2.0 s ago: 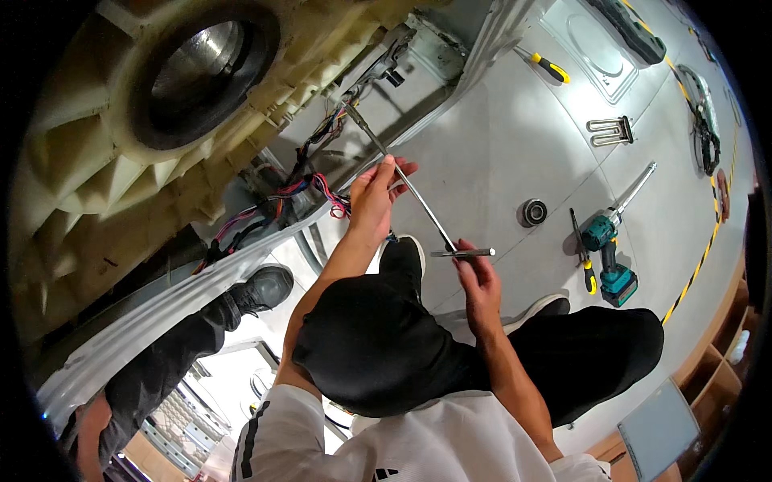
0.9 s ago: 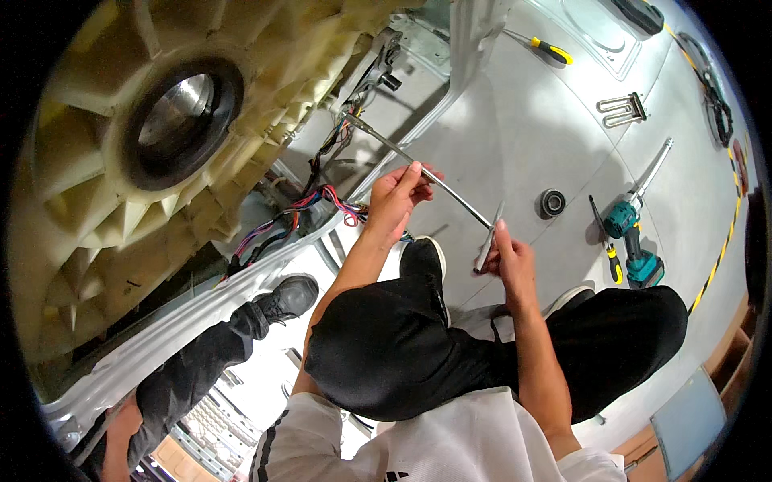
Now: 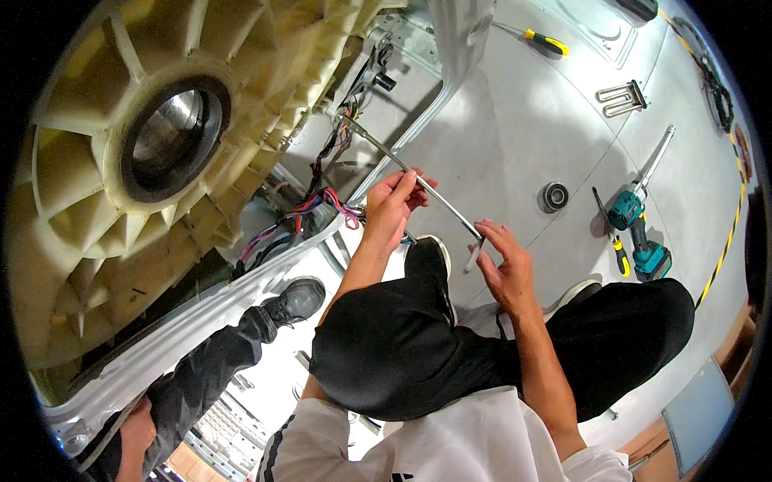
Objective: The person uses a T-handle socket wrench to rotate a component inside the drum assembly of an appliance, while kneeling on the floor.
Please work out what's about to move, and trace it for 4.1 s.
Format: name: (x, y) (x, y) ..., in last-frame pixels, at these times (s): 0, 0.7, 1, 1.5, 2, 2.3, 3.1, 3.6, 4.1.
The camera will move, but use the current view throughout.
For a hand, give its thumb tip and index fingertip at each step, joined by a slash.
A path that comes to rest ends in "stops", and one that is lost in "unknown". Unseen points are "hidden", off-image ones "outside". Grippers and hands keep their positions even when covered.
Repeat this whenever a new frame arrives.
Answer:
right hand: (476, 248)/(482, 224) (473, 239)/(472, 232) (497, 214)/(475, 230) (477, 250)/(474, 223) (482, 232)/(464, 243) (467, 258)/(473, 225) (483, 225)/(466, 241) (473, 229)/(456, 244) (482, 240)/(488, 218)

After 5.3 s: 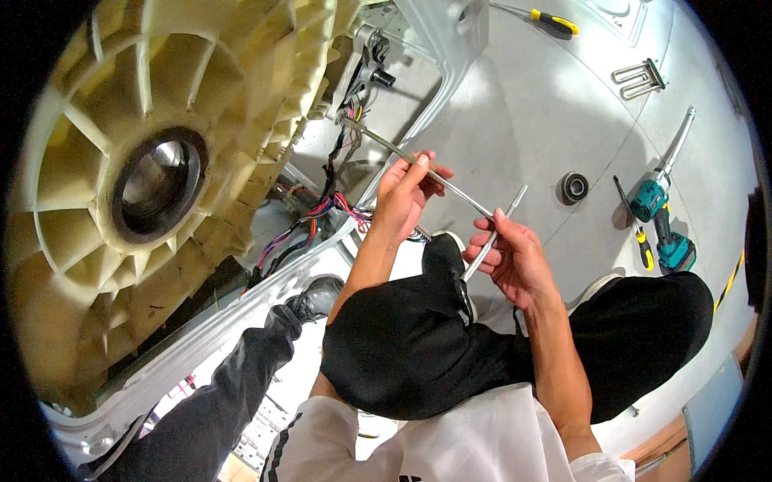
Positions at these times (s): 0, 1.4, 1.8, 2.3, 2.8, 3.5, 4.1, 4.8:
silver T-handle socket wrench: (439, 180) (437, 188) (434, 183) (435, 189) (433, 193) (431, 202) (436, 190) (432, 191)
left hand: (422, 157)/(431, 159) (418, 168)/(427, 167) (416, 165)/(427, 166) (416, 169)/(426, 169) (417, 173)/(427, 174) (415, 173)/(428, 177) (422, 166)/(436, 172) (416, 171)/(429, 175)
right hand: (505, 209)/(480, 225) (472, 228)/(476, 204) (462, 211)/(462, 197) (487, 214)/(469, 222) (463, 230)/(469, 224) (465, 214)/(447, 227) (465, 222)/(471, 209) (492, 239)/(481, 209)

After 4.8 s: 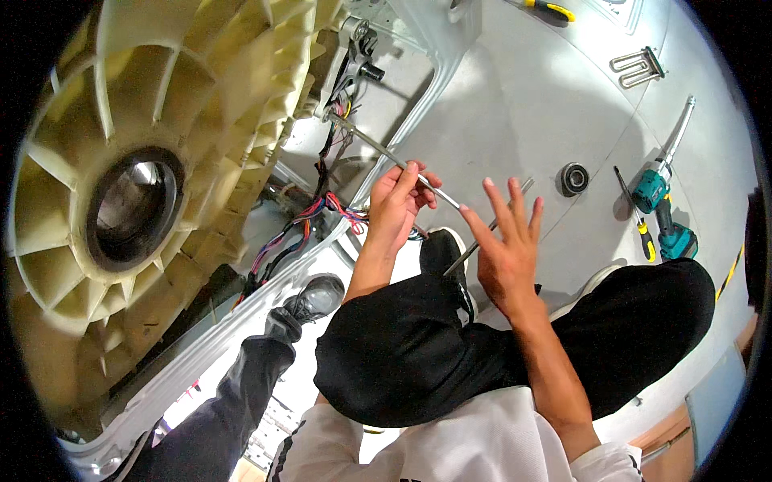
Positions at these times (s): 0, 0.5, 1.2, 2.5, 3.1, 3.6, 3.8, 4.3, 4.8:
right hand: (492, 234)/(480, 203) (462, 226)/(464, 216) (503, 228)/(509, 190) (478, 199)/(464, 209) (465, 215)/(466, 196) (455, 209)/(444, 216) (458, 211)/(439, 219) (476, 201)/(460, 196) (475, 229)/(465, 206)

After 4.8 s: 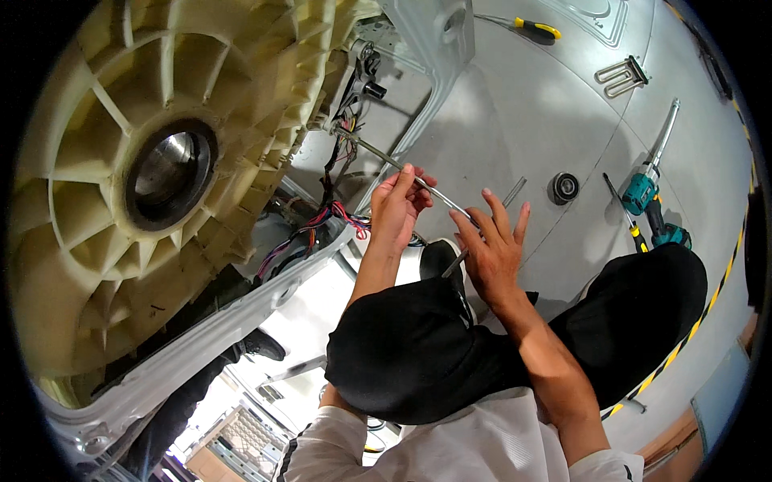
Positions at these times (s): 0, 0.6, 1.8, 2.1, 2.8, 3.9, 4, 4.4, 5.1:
silver T-handle socket wrench: (432, 190) (423, 190) (431, 186) (425, 188) (425, 186) (472, 134) (471, 130) (478, 124) (486, 125)
left hand: (406, 166)/(419, 174) (406, 168)/(418, 178) (409, 169)/(420, 173) (406, 171)/(417, 173) (410, 174)/(421, 173) (459, 116)/(473, 127) (457, 113)/(472, 125) (456, 106)/(470, 111) (458, 95)/(470, 99)
right hand: (471, 234)/(461, 211) (453, 222)/(455, 208) (460, 219)/(457, 190) (453, 216)/(451, 201) (472, 198)/(448, 204) (505, 183)/(508, 165) (504, 179)/(507, 162) (513, 164)/(510, 155) (531, 185)/(534, 168)

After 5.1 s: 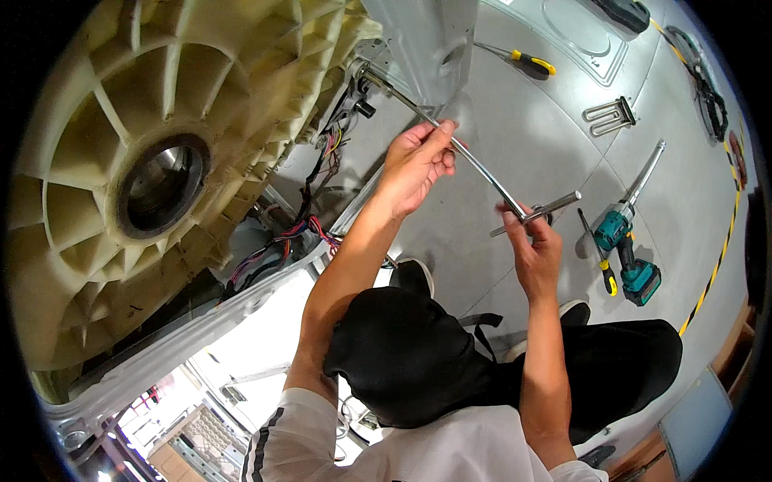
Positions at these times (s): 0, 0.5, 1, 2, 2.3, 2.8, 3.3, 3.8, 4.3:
silver T-handle socket wrench: (468, 157) (467, 147) (465, 153) (460, 142) (463, 140) (458, 137) (468, 148) (469, 152) (463, 150)
right hand: (504, 218)/(510, 202) (502, 224)/(482, 204) (505, 168)/(516, 152) (478, 161)/(487, 153) (481, 155)/(486, 151) (474, 158)/(482, 150) (612, 130)/(594, 113) (529, 191)/(507, 201) (519, 219)/(533, 187)

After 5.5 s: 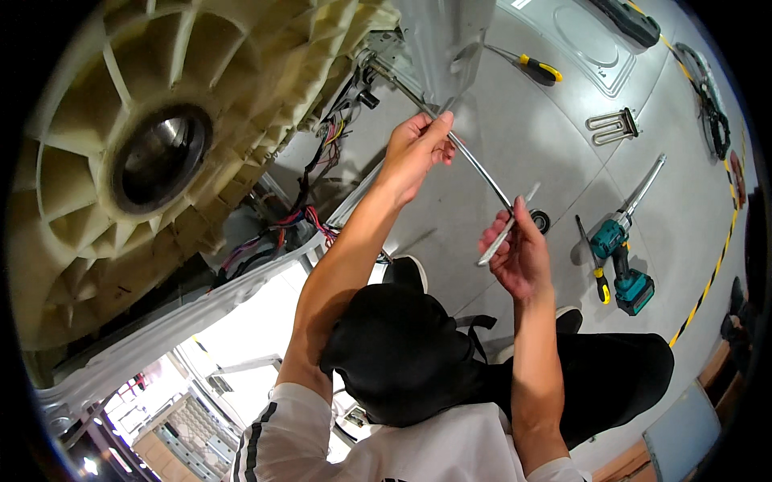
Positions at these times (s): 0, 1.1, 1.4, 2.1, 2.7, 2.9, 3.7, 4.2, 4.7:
right hand: (523, 202)/(503, 218) (512, 210)/(511, 214) (501, 224)/(503, 209) (497, 222)/(501, 194) (521, 197)/(500, 196) (518, 220)/(546, 177) (502, 174)/(480, 178) (502, 193)/(509, 163) (494, 179)/(482, 201)

